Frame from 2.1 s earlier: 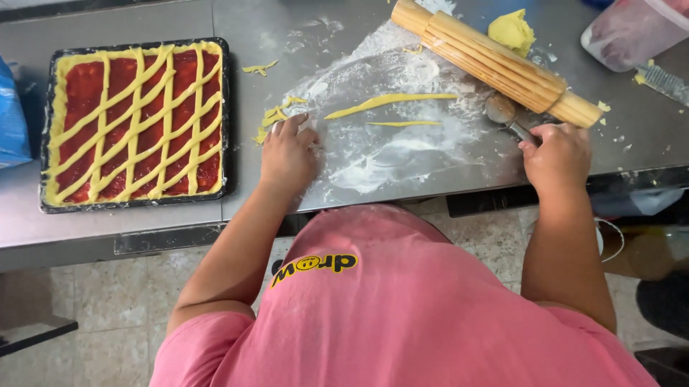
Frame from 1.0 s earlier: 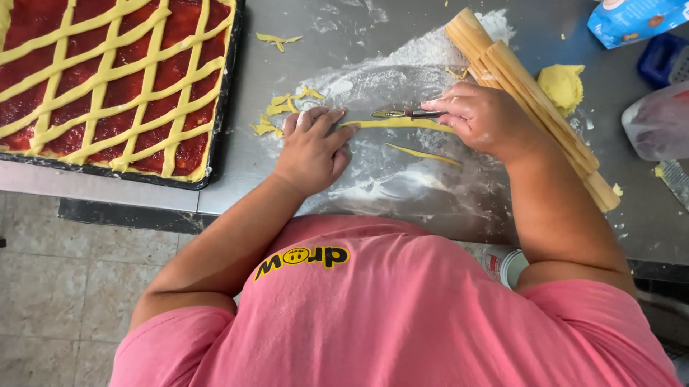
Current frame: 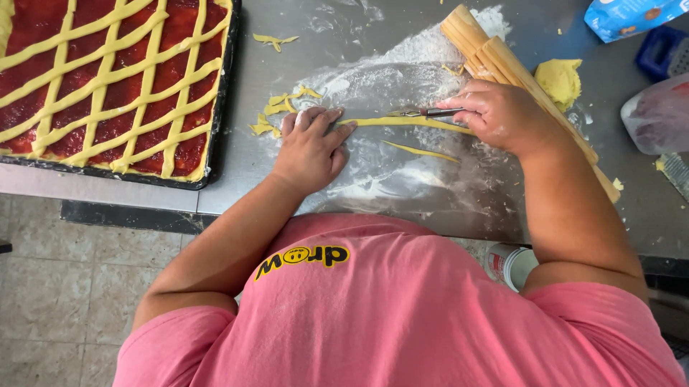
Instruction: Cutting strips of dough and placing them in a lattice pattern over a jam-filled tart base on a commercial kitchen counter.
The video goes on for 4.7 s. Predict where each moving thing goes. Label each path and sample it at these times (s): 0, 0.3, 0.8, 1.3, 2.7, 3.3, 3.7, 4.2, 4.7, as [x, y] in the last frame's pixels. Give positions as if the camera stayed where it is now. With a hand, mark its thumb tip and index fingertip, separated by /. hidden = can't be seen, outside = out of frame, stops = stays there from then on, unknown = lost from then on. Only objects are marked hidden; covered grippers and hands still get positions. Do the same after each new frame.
metal wheel dough cutter: [427, 112] [461, 113] [516, 81] [393, 115] [473, 150] [442, 192] [442, 192] [442, 192] hidden
long yellow dough strip: [407, 120] [407, 120] [407, 120] [407, 120] [407, 120] [429, 119] [407, 116] [384, 102] [184, 10]
left hand: [340, 149]/[352, 128] [340, 148]/[352, 126] [336, 149]/[346, 128] [334, 147]/[342, 133] [334, 143]/[331, 131] [374, 125]/[371, 116] [376, 122]/[375, 117] [359, 90]/[364, 79] [162, 17]/[159, 17]
right hand: [454, 120]/[446, 106] [494, 117]/[476, 106] [516, 130]/[508, 118] [394, 156]/[398, 118] [467, 191]/[489, 156] [465, 167]/[472, 159] [429, 128]/[432, 118] [402, 112]/[401, 95] outside

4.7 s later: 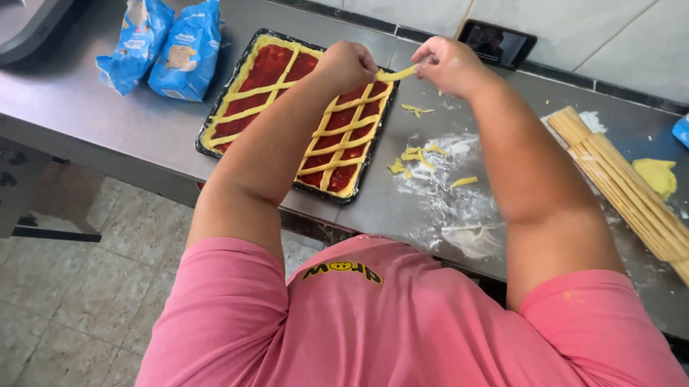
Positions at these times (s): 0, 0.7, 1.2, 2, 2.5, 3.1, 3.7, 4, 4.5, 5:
long yellow dough strip: [395, 75] [355, 73] [357, 76] stops
left hand: [373, 78]/[373, 77] [330, 73]/[334, 78] [331, 72]/[330, 78] [330, 79]/[330, 78] [335, 81]/[334, 82] [343, 79]/[340, 82] [338, 73]/[341, 82] [321, 70]/[339, 67] [333, 90]/[345, 84] [330, 89]/[341, 75]
right hand: [417, 68]/[414, 64] [369, 59]/[368, 58] [374, 65]/[374, 63] [375, 66]/[379, 63] [378, 65]/[382, 64] [407, 59]/[411, 64] [443, 102]/[442, 105] [487, 131]/[485, 132] [529, 165]/[527, 166] [547, 179]/[532, 177]

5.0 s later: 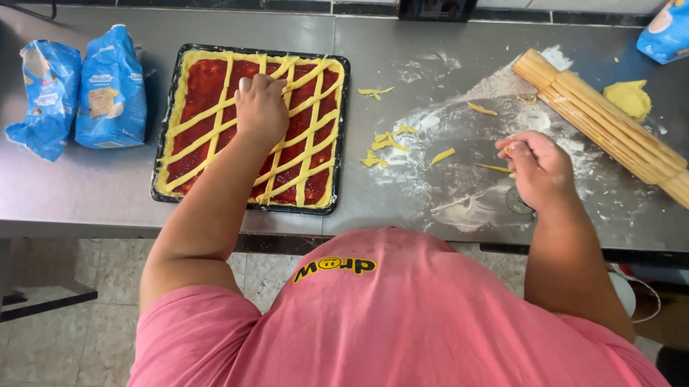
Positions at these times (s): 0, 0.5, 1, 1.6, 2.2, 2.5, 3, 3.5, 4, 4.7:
thin tapered dough strip: [493, 168] [493, 168] [493, 168] [499, 166] [480, 109] [472, 117] hidden hidden hidden hidden
bunch of yellow dough scraps: [384, 144] [384, 144] [384, 144] [385, 140] [403, 133] [400, 143] [461, 142] [492, 148] [496, 147] [489, 138]
forked dough scrap: [375, 92] [375, 92] [375, 92] [375, 92] [375, 92] [375, 92] [375, 92] [381, 94] [386, 155] [395, 93]
short dough offcut: [442, 156] [446, 156] [449, 156] [508, 171] hidden hidden hidden hidden hidden hidden
left hand: [274, 101]/[282, 81] [324, 211]/[330, 205] [346, 218]/[350, 211] [366, 166]/[370, 143] [393, 164]/[413, 116] [390, 150]/[394, 143] [464, 138]/[473, 126] [380, 104]/[379, 87] [383, 155]/[384, 150] [393, 99]/[397, 87]
right hand: [517, 145]/[501, 145] [436, 162]/[437, 156] [459, 161]/[456, 155] [515, 175]/[516, 165] [487, 116]/[482, 102] [479, 122]/[476, 114] [470, 122]/[454, 120] [518, 111]/[507, 146] [512, 110]/[507, 140] [494, 118]/[491, 123]

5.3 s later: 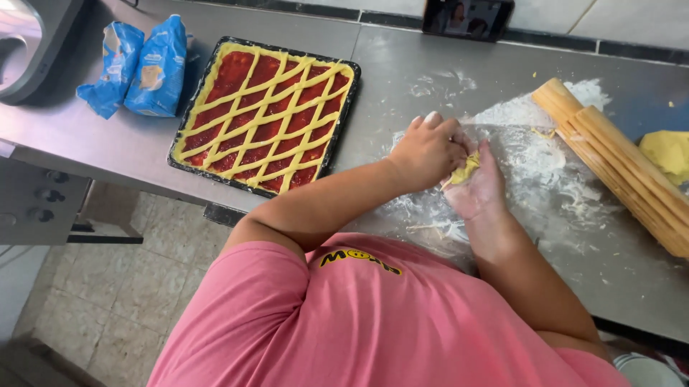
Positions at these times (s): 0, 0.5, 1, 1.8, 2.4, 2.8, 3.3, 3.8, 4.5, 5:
bunch of yellow dough scraps: [464, 169] [456, 192] [422, 192] [360, 194] [374, 189] [350, 215] [351, 204] [351, 218] [345, 231] [346, 241]
left hand: [466, 165]/[457, 156] [429, 163]/[461, 174] [387, 155]/[420, 147] [334, 164]/[372, 148] [327, 182]/[381, 172] [313, 166]/[359, 186] [344, 215]/[343, 192] [345, 218]/[347, 188] [335, 235]/[345, 212] [348, 229]/[355, 209]
right hand: [483, 139]/[461, 138] [467, 167]/[454, 195] [389, 231]/[398, 160] [356, 227]/[378, 169] [368, 191]/[401, 146] [342, 200]/[370, 152] [367, 222]/[363, 240] [358, 234]/[351, 245] [344, 236]/[343, 248] [341, 241]/[341, 247]

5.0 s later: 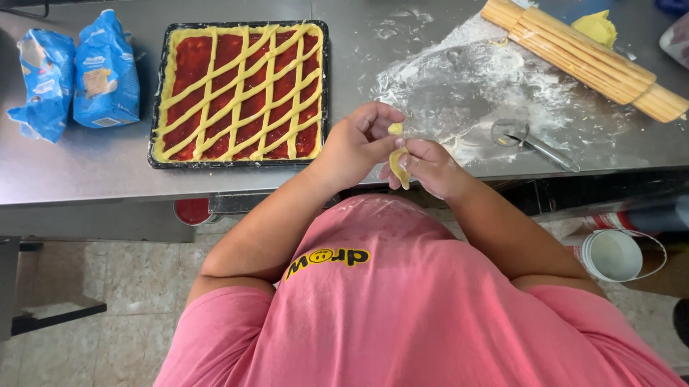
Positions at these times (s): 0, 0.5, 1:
left hand: [399, 142]/[399, 122] [396, 136]/[394, 124] [391, 154]/[388, 126]
right hand: [394, 156]/[391, 168] [394, 140]/[395, 160] [392, 162]/[390, 169]

